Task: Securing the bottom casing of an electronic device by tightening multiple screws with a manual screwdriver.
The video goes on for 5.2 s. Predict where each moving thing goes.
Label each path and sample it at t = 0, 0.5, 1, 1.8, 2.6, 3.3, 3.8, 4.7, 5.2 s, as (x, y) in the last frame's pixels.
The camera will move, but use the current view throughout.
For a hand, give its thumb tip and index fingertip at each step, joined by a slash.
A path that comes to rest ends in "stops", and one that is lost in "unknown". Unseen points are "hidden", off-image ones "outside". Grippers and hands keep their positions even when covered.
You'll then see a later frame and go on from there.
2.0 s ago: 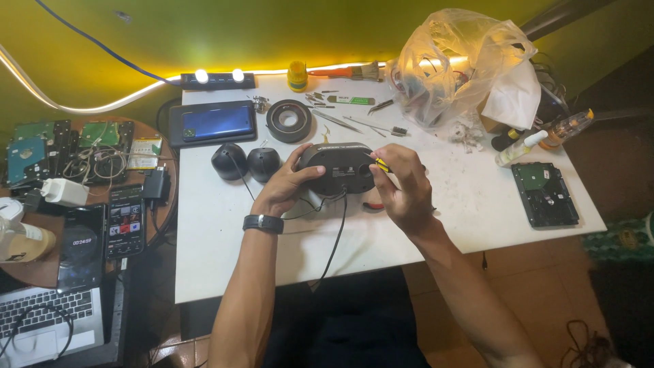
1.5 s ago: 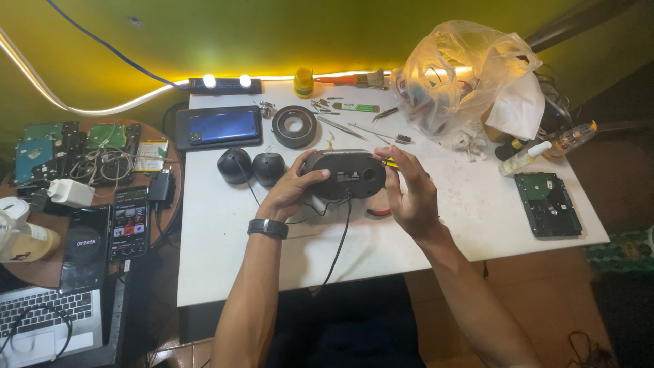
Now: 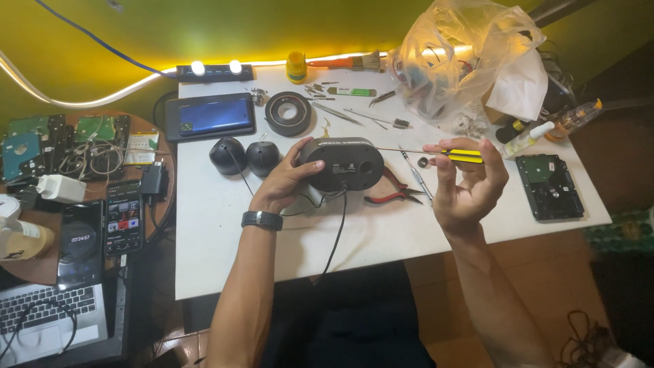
yellow and black screwdriver: (441, 153) (432, 159) (395, 157) (378, 160) (393, 159) (384, 145) (389, 146) (385, 141) (381, 151)
right hand: (440, 161)/(484, 144) (429, 164)/(470, 149) (391, 163)/(400, 143) (383, 171)/(369, 165) (393, 164)/(394, 145) (380, 149)/(375, 126) (386, 152)/(395, 142) (372, 145)/(404, 145) (388, 157)/(387, 148)

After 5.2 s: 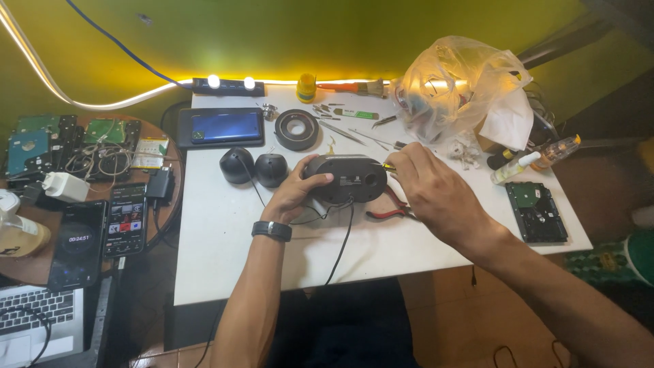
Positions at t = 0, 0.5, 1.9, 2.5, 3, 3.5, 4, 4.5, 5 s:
right hand: (396, 172)/(395, 165) (388, 168)/(413, 172) (395, 184)/(381, 170) (392, 173)/(379, 153) (384, 166)/(382, 150) (385, 169)/(387, 154) (383, 170)/(383, 153) (383, 169)/(379, 152) (384, 167)/(381, 145)

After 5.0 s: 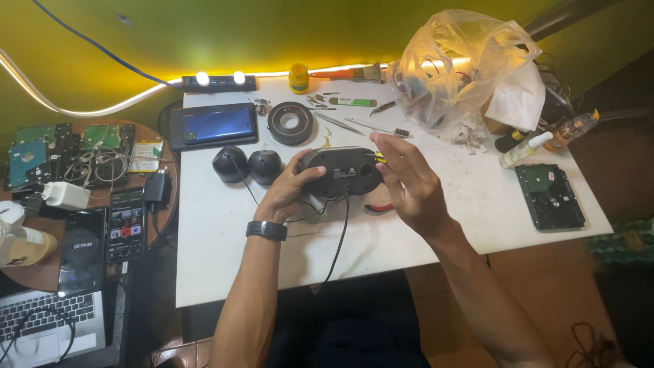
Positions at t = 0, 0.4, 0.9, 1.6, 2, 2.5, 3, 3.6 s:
yellow and black screwdriver: (379, 156) (389, 156) (388, 154) (379, 158) (385, 151) (381, 152) (382, 164) (391, 221)
left hand: (332, 170)/(314, 146) (330, 171)/(314, 148) (330, 169)/(313, 147) (330, 168)/(313, 147) (331, 169)/(313, 147) (331, 169)/(314, 147) (334, 179)/(314, 148) (336, 199)/(317, 150)
right hand: (375, 162)/(370, 140) (381, 157)/(390, 145) (384, 158)/(392, 141) (373, 167)/(367, 142) (375, 153)/(382, 137) (376, 157)/(373, 140) (380, 168)/(375, 155) (390, 239)/(374, 231)

